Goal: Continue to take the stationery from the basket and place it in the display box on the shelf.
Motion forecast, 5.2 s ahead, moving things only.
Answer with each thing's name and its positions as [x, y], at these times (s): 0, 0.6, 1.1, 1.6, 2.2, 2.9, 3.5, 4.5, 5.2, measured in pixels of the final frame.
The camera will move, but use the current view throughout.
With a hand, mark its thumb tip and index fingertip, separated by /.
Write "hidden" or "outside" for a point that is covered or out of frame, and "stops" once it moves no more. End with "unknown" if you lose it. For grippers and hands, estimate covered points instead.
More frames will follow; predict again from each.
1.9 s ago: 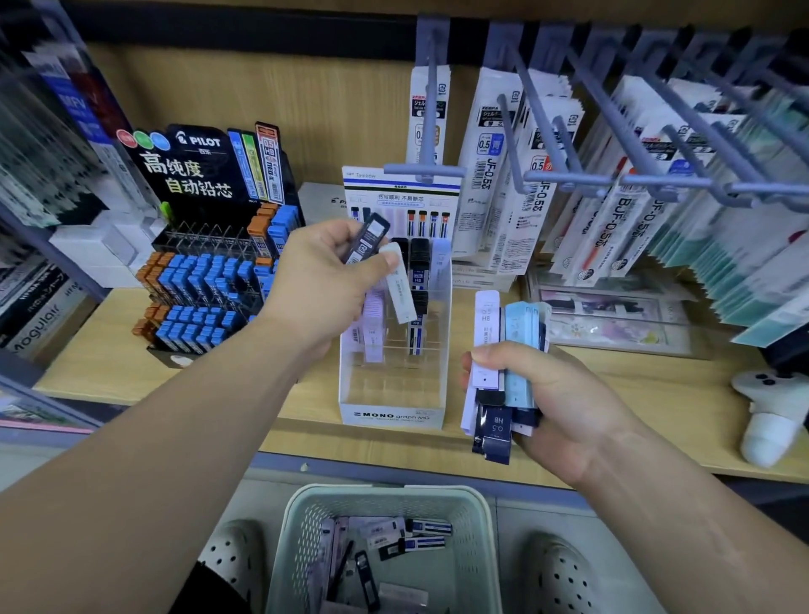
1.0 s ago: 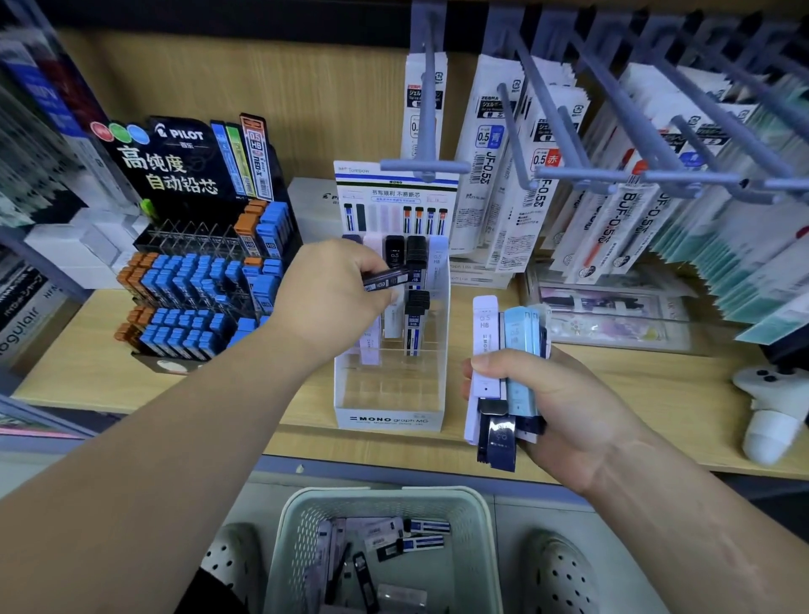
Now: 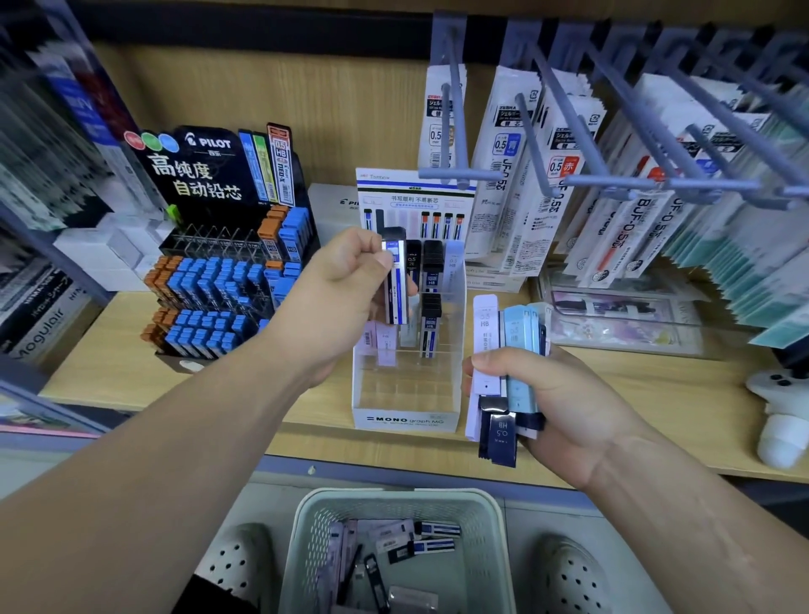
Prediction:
bunch of pencil lead cases: [509, 376] [525, 380] [533, 384] [492, 399] [476, 389] [483, 390] [486, 394] [491, 398] [494, 389]
black-capped striped lead case: [396, 276] [435, 317] [433, 335] stops
lavender lead case: [485, 341] [502, 344] [511, 349] [460, 361] [395, 317] [361, 347] [369, 362] [385, 375] hidden
lavender lead case: hidden hidden hidden hidden [441, 397] [451, 400] [453, 407] [458, 412] [446, 389]
black-capped striped lead case: hidden hidden hidden hidden [462, 367] [469, 370] [472, 375] [476, 378] [474, 369]
left hand: [381, 256]/[397, 261] [425, 306]/[427, 300] [428, 325]/[432, 309] [462, 343]/[453, 357] [385, 295]/[390, 294] [354, 317]/[358, 313] [364, 360]/[365, 349] [372, 368]/[368, 367] [447, 403]/[448, 352]
right hand: [467, 366]/[464, 349] [483, 369]/[486, 356] [491, 377]/[490, 358] [441, 393]/[442, 375] [441, 366]/[428, 358] [443, 370]/[438, 363] [447, 379]/[444, 371] [452, 381]/[451, 377] [454, 368]/[450, 354]

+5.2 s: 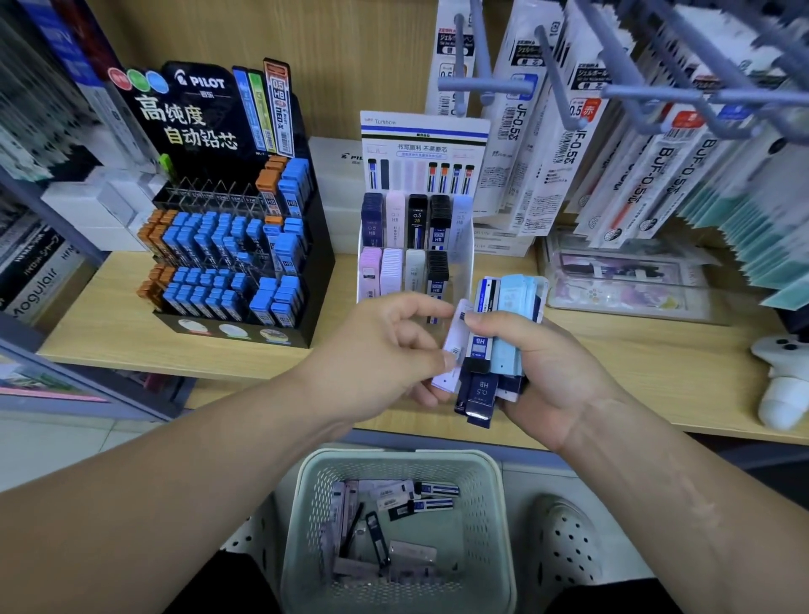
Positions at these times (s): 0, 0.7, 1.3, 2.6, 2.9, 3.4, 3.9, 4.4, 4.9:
bunch of pencil lead cases: [502, 346] [500, 350] [484, 351] [493, 348] [507, 350] stops
lavender lead case: [453, 346] [440, 362] [427, 340] [372, 343] [387, 334] [378, 328] [382, 337] [392, 334] [392, 336]
black-capped striped lead case: [482, 325] [478, 331] [461, 340] [471, 334] [485, 336] [486, 340] [483, 341] [490, 341] [490, 343]
left hand: [453, 360]/[455, 309] [439, 372]/[464, 311] [406, 310]/[425, 300] [373, 303]/[399, 294] [373, 326]/[396, 303] [367, 318]/[362, 310] [383, 327]/[380, 315] [390, 317]/[385, 314] [387, 321]/[387, 316]
right hand: [461, 324]/[457, 311] [458, 334]/[454, 317] [440, 346]/[433, 323] [445, 333]/[458, 317] [460, 336]/[462, 320] [461, 342]/[466, 325] [459, 342]/[464, 325] [464, 343]/[472, 326] [464, 343]/[472, 329]

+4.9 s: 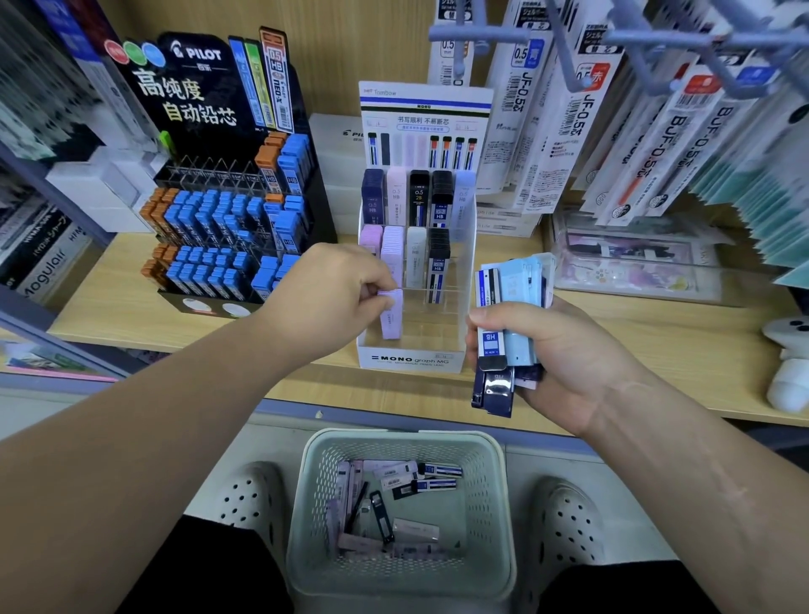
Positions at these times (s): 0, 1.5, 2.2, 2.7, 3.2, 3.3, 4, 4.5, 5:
bunch of pencil lead cases: [511, 330] [535, 304] [533, 317] [545, 317] [546, 323] [545, 323] [524, 328] [527, 309] [522, 309]
black-capped striped lead case: [490, 319] [468, 315] [432, 262] [442, 272] [439, 280] [440, 282] hidden hidden hidden
periwinkle lead case: hidden [518, 275] [513, 296] [525, 297] [526, 300] [524, 302] [483, 303] [467, 293] [452, 297]
light blue lead case: hidden [544, 293] [538, 302] [550, 302] [551, 306] [549, 309] [528, 312] [536, 291] [526, 295]
navy lead case: hidden hidden hidden hidden hidden hidden [512, 366] [506, 342] [501, 346]
left hand: [388, 299]/[388, 294] [450, 321]/[479, 292] [425, 242]/[440, 219] [442, 254]/[450, 238] [433, 266]/[441, 245] [433, 268]/[437, 247] [476, 267]/[472, 265] [447, 314]/[468, 251] [448, 286]/[465, 264]
right hand: [464, 319]/[473, 306] [492, 285]/[506, 274] [489, 294]/[500, 282] [502, 296]/[510, 286] [502, 299]/[513, 286] [498, 302]/[508, 287] [472, 324]/[476, 300] [486, 288]/[496, 273] [472, 291]/[490, 272]

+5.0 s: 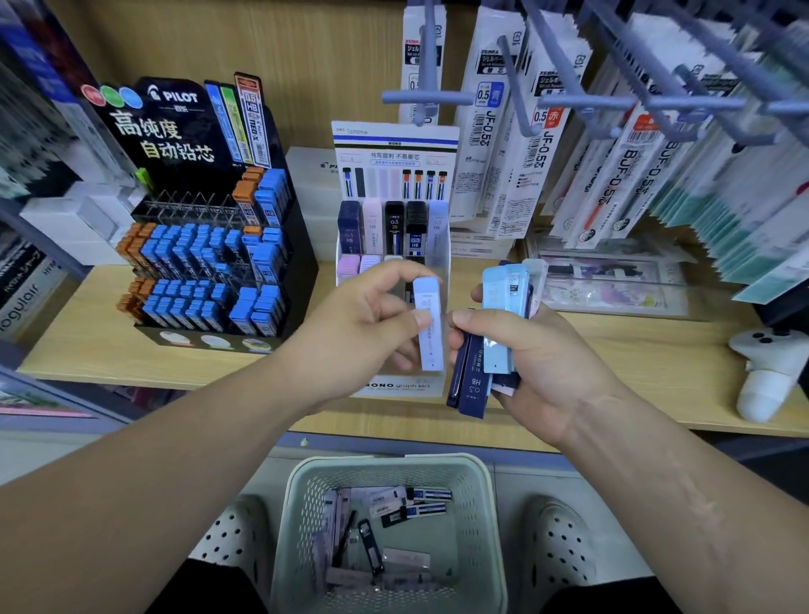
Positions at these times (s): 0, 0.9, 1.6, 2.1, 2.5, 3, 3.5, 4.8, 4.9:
bunch of pencil lead cases: [494, 335] [529, 336] [544, 329] [538, 332] [507, 345] [478, 361] [505, 335] [533, 343] [535, 343]
periwinkle lead case: [429, 324] [428, 214] [437, 227] [437, 229] [443, 223] stops
light blue lead case: [497, 322] [535, 317] [551, 312] [543, 315] [508, 327] [476, 339] [430, 262] [441, 274] [441, 274]
light blue lead case: hidden hidden hidden hidden [520, 299] [485, 310] [518, 313] [543, 318] [545, 317]
navy lead case: [475, 372] [515, 368] [529, 363] [523, 365] [496, 383] [470, 397] [491, 356] [516, 368] [518, 367]
left hand: [424, 314]/[439, 292] [426, 212]/[425, 174] [438, 206]/[441, 190] [439, 201]/[436, 184] [464, 262]/[472, 257] [462, 298]/[456, 302] [404, 232]/[409, 236] [446, 250]/[447, 240] [445, 248]/[446, 241]
right hand: [446, 319]/[461, 301] [484, 314]/[503, 295] [498, 310]/[520, 301] [491, 314]/[515, 304] [460, 341]/[465, 312] [422, 333]/[432, 328] [473, 283]/[474, 300] [488, 312]/[502, 299] [490, 313]/[504, 297]

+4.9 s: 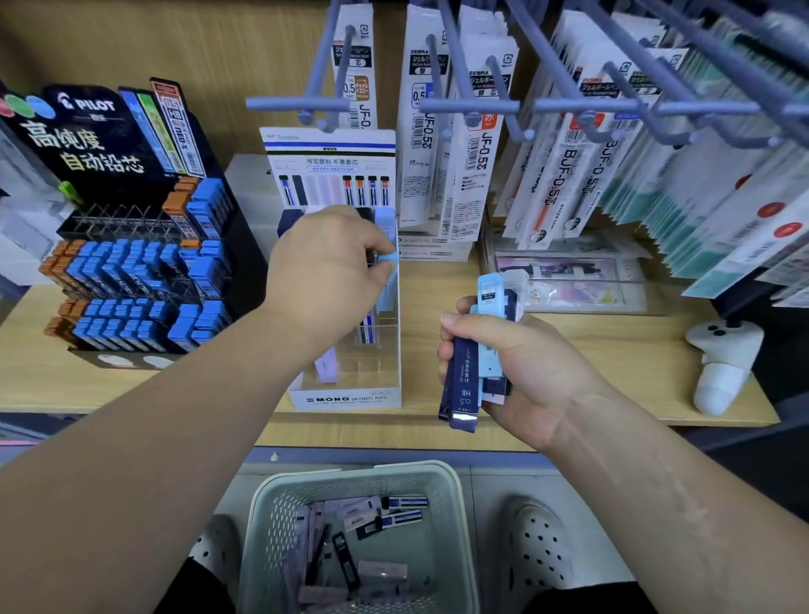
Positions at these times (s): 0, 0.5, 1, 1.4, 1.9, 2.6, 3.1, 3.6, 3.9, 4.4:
bunch of pencil lead cases: [482, 351] [480, 353] [477, 352] [468, 357] [453, 361] [457, 366] [455, 351] [457, 351] [466, 353] [468, 350]
light blue lead case: [387, 282] [386, 279] [385, 292] [386, 310] [386, 310] [386, 310] [386, 310] [386, 310] [386, 310] hidden
light blue lead case: [490, 324] [489, 326] [487, 327] [474, 333] [454, 341] [432, 285] [407, 292] [406, 279] [381, 266] [387, 295]
navy lead case: [465, 377] [464, 380] [462, 380] [455, 390] [443, 399] [452, 407] [439, 383] [441, 379] [450, 381] [450, 381]
left hand: [392, 255]/[393, 248] [386, 255]/[388, 248] [386, 259]/[387, 257] [425, 253]/[424, 251] [450, 292]/[451, 289] [408, 239]/[416, 242] [384, 246]/[395, 247] [390, 254]/[399, 240] [376, 242]/[369, 248] [394, 261]/[389, 260]
right hand: [434, 322]/[450, 305] [434, 324]/[452, 307] [432, 324]/[448, 308] [415, 336]/[433, 315] [399, 360]/[397, 330] [403, 370]/[409, 327] [408, 338]/[418, 302] [410, 333]/[421, 306] [419, 337]/[426, 309] [422, 332]/[430, 305]

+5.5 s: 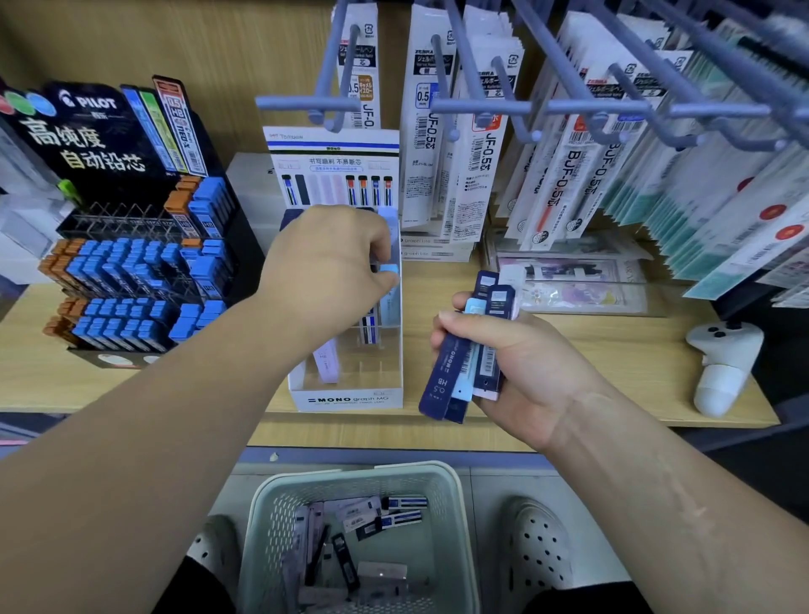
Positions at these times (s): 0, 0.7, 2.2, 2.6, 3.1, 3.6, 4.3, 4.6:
bunch of pencil lead cases: [474, 344] [457, 325] [430, 321] [423, 325] [420, 328] [423, 314] [439, 320] [437, 334]
light blue lead case: [389, 295] [369, 287] stops
navy lead case: [446, 368] [409, 305] [283, 233] [286, 236] [288, 239] [283, 240] [276, 241] [276, 241]
navy lead case: hidden hidden [397, 340] [391, 345] [390, 348] [390, 331] [397, 318] [364, 306]
left hand: [396, 266]/[384, 262] [387, 328]/[386, 335] [279, 231]/[276, 214] [274, 231]/[284, 210] [282, 234]/[293, 224] [322, 236]/[317, 243] [374, 333]/[385, 344] [333, 310]/[345, 293]
right hand: [432, 318]/[446, 296] [421, 272]/[427, 281] [392, 295]/[405, 277] [393, 308]/[393, 280] [387, 314]/[388, 281] [395, 294]/[401, 269] [414, 290]/[419, 271] [401, 309]/[405, 288]

